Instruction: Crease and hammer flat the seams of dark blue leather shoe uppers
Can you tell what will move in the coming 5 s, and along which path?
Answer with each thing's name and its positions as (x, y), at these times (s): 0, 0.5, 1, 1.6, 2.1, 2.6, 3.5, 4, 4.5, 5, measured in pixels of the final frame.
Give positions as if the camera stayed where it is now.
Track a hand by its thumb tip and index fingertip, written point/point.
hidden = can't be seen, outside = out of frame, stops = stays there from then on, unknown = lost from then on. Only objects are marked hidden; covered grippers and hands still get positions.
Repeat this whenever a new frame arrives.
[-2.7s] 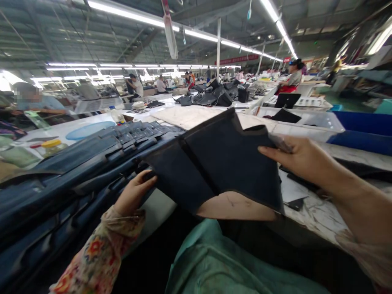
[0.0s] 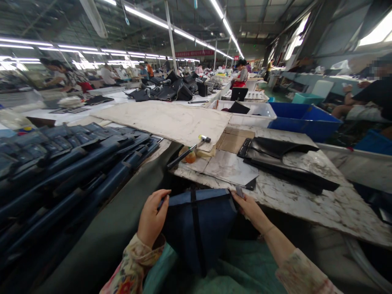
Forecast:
dark blue leather shoe upper: (197, 225) (193, 221) (193, 219) (191, 217) (189, 216) (191, 221) (192, 226) (192, 219) (191, 222) (190, 225)
small gray creasing tool: (239, 193) (238, 195) (236, 194) (235, 194) (220, 201) (198, 205) (195, 210) (193, 206) (195, 202) (181, 210)
left hand: (170, 199)/(171, 193) (217, 208)/(224, 196) (216, 210)/(220, 203) (227, 209)/(230, 201) (212, 213)/(217, 204) (189, 219)/(195, 208) (189, 218)/(192, 211) (189, 218)/(193, 209) (183, 218)/(188, 208) (174, 221)/(178, 210)

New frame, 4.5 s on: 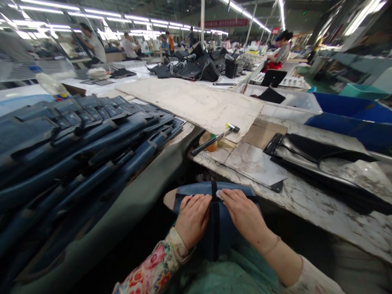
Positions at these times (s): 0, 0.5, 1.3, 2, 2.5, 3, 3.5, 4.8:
dark blue leather shoe upper: (215, 214) (213, 217) (215, 214) (225, 216) (222, 217) (221, 217) stops
small hammer with black grip: (217, 139) (217, 139) (217, 139) (220, 137) (210, 151) (196, 213) (198, 213) (194, 207)
small gray creasing tool: (219, 194) (205, 199) (183, 197) (224, 207) (229, 220) stops
left hand: (207, 208)/(213, 199) (197, 209)/(201, 199) (176, 208)/(179, 199) (204, 158)/(204, 147) (202, 170)/(197, 177) (177, 237)/(177, 240) (174, 245)/(177, 243) (176, 240)/(176, 245)
right hand: (227, 202)/(219, 193) (212, 206)/(202, 201) (190, 202)/(182, 199) (234, 220)/(222, 209) (242, 232)/(231, 213) stops

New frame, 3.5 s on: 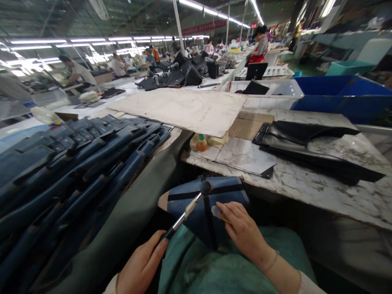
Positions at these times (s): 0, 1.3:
small hammer with black grip: (189, 209) (183, 205)

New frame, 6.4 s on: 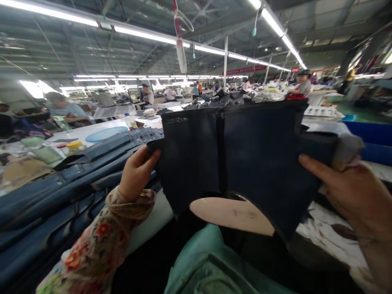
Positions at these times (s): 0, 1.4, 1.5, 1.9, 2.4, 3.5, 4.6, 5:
dark blue leather shoe upper: (230, 155) (231, 227) (231, 230) (233, 226) (236, 227) (233, 220) (230, 216) (230, 218)
small gray creasing tool: (347, 150) (279, 209) (277, 211) (262, 195) (275, 223) (270, 245) (271, 212) (256, 210)

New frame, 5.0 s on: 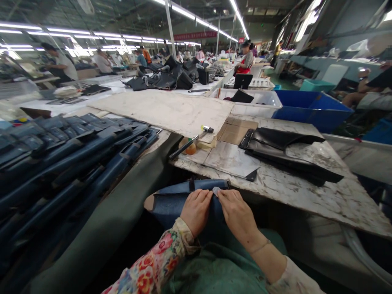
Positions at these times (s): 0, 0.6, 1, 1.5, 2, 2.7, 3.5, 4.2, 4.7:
dark blue leather shoe upper: (192, 209) (191, 214) (192, 217) (192, 216) (190, 207) stops
small gray creasing tool: (216, 191) (197, 194) (197, 196) (195, 197) (192, 194) (196, 191) (182, 195) (170, 197) (156, 197)
left hand: (207, 203)/(213, 193) (186, 208)/(188, 195) (185, 211)/(188, 196) (188, 205)/(192, 198) (186, 206)/(191, 197) (189, 207)/(194, 198) (176, 208)/(180, 197) (164, 210)/(168, 199) (158, 208)/(156, 197)
right hand: (222, 201)/(215, 192) (203, 203)/(197, 194) (203, 202)/(197, 197) (201, 201)/(195, 198) (198, 200)/(191, 194) (205, 198)/(196, 191) (189, 200)/(181, 197) (177, 201)/(169, 198) (161, 202)/(155, 200)

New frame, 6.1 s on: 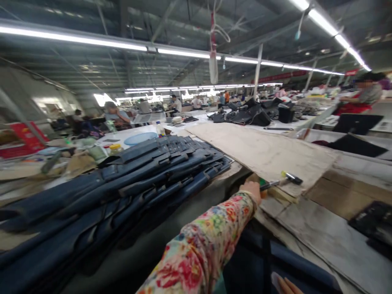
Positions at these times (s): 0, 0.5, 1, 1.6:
small hammer with black grip: (276, 183) (271, 200) (238, 264) (243, 253)
left hand: (262, 193)/(258, 188) (262, 220)/(255, 220) (227, 283)/outside (230, 273)/(224, 283)

